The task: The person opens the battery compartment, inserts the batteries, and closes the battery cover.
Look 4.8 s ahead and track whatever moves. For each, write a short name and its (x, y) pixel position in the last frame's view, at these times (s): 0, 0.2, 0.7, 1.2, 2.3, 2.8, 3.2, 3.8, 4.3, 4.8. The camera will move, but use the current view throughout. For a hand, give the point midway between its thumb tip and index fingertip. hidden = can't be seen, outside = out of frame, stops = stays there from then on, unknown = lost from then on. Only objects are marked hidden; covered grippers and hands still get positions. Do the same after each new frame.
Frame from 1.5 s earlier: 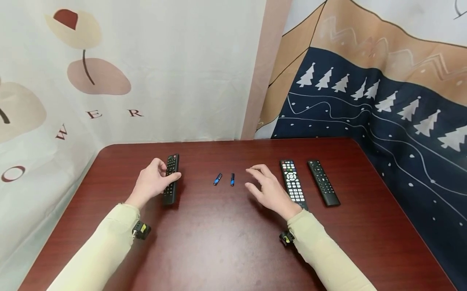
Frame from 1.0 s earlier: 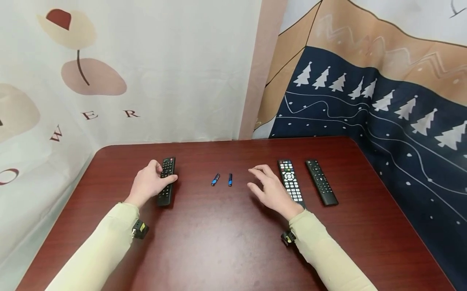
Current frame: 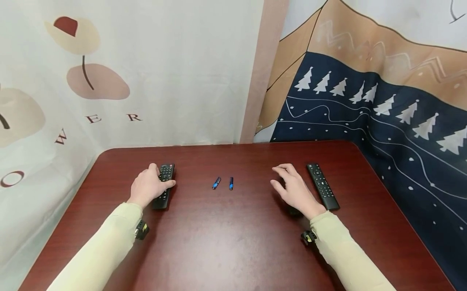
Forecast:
short black remote control: (164, 187) (162, 187) (162, 186) (162, 186) (148, 189) stops
long black remote control: (323, 187) (323, 187) (319, 181) (315, 175) (319, 182) (318, 182) (318, 182) (308, 181) (295, 178) (278, 179)
left hand: (159, 179) (158, 180) (157, 179) (156, 180) (155, 179) (164, 181) (170, 184) (176, 185) (183, 184) (188, 186)
right hand: (265, 175) (274, 174) (293, 175) (304, 175) (313, 180) (315, 183) (314, 182) (303, 175) (290, 173) (273, 173)

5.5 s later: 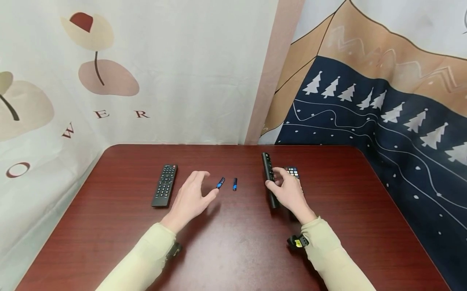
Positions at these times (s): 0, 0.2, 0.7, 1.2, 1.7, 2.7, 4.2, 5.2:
long black remote control: (270, 180) (266, 180) (261, 181) (256, 182) (251, 183) (251, 179) (252, 179) (250, 182)
left hand: (206, 183) (210, 183) (218, 187) (228, 189) (242, 196) (239, 195) (240, 196) (241, 202)
right hand: (264, 175) (260, 175) (254, 176) (250, 176) (245, 176) (248, 168) stops

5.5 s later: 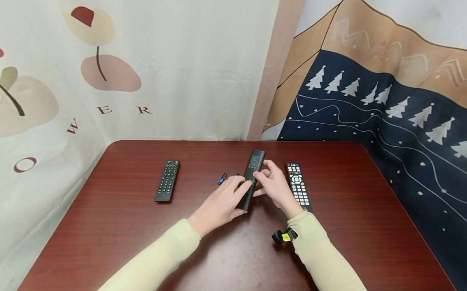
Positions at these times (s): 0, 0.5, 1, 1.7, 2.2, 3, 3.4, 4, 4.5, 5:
black battery cover: (244, 199) (238, 196) (232, 193) (224, 191) (218, 190) (211, 189) (209, 190) stops
left hand: (242, 198) (236, 198) (230, 195) (221, 192) (215, 191) (208, 193) (205, 195) stops

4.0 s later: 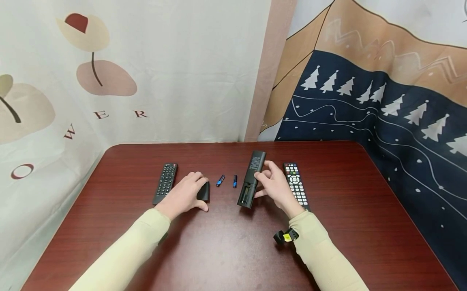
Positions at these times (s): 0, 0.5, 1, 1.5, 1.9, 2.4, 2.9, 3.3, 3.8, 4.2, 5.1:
left hand: (202, 197) (201, 197) (201, 197) (202, 195) (206, 190) (212, 185) stops

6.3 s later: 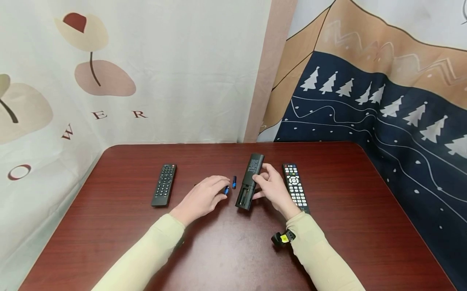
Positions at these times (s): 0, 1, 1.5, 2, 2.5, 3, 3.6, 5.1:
blue and black battery: (227, 190) (237, 194) (240, 196) (243, 197) (244, 198) stops
left hand: (222, 191) (232, 195) (236, 196) (239, 198) (240, 200) (240, 198) (240, 196) (240, 191)

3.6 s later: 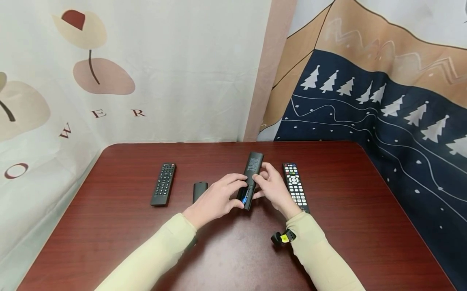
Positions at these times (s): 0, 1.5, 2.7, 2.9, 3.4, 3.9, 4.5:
left hand: (240, 196) (239, 190) (236, 187) (234, 186) (229, 184) stops

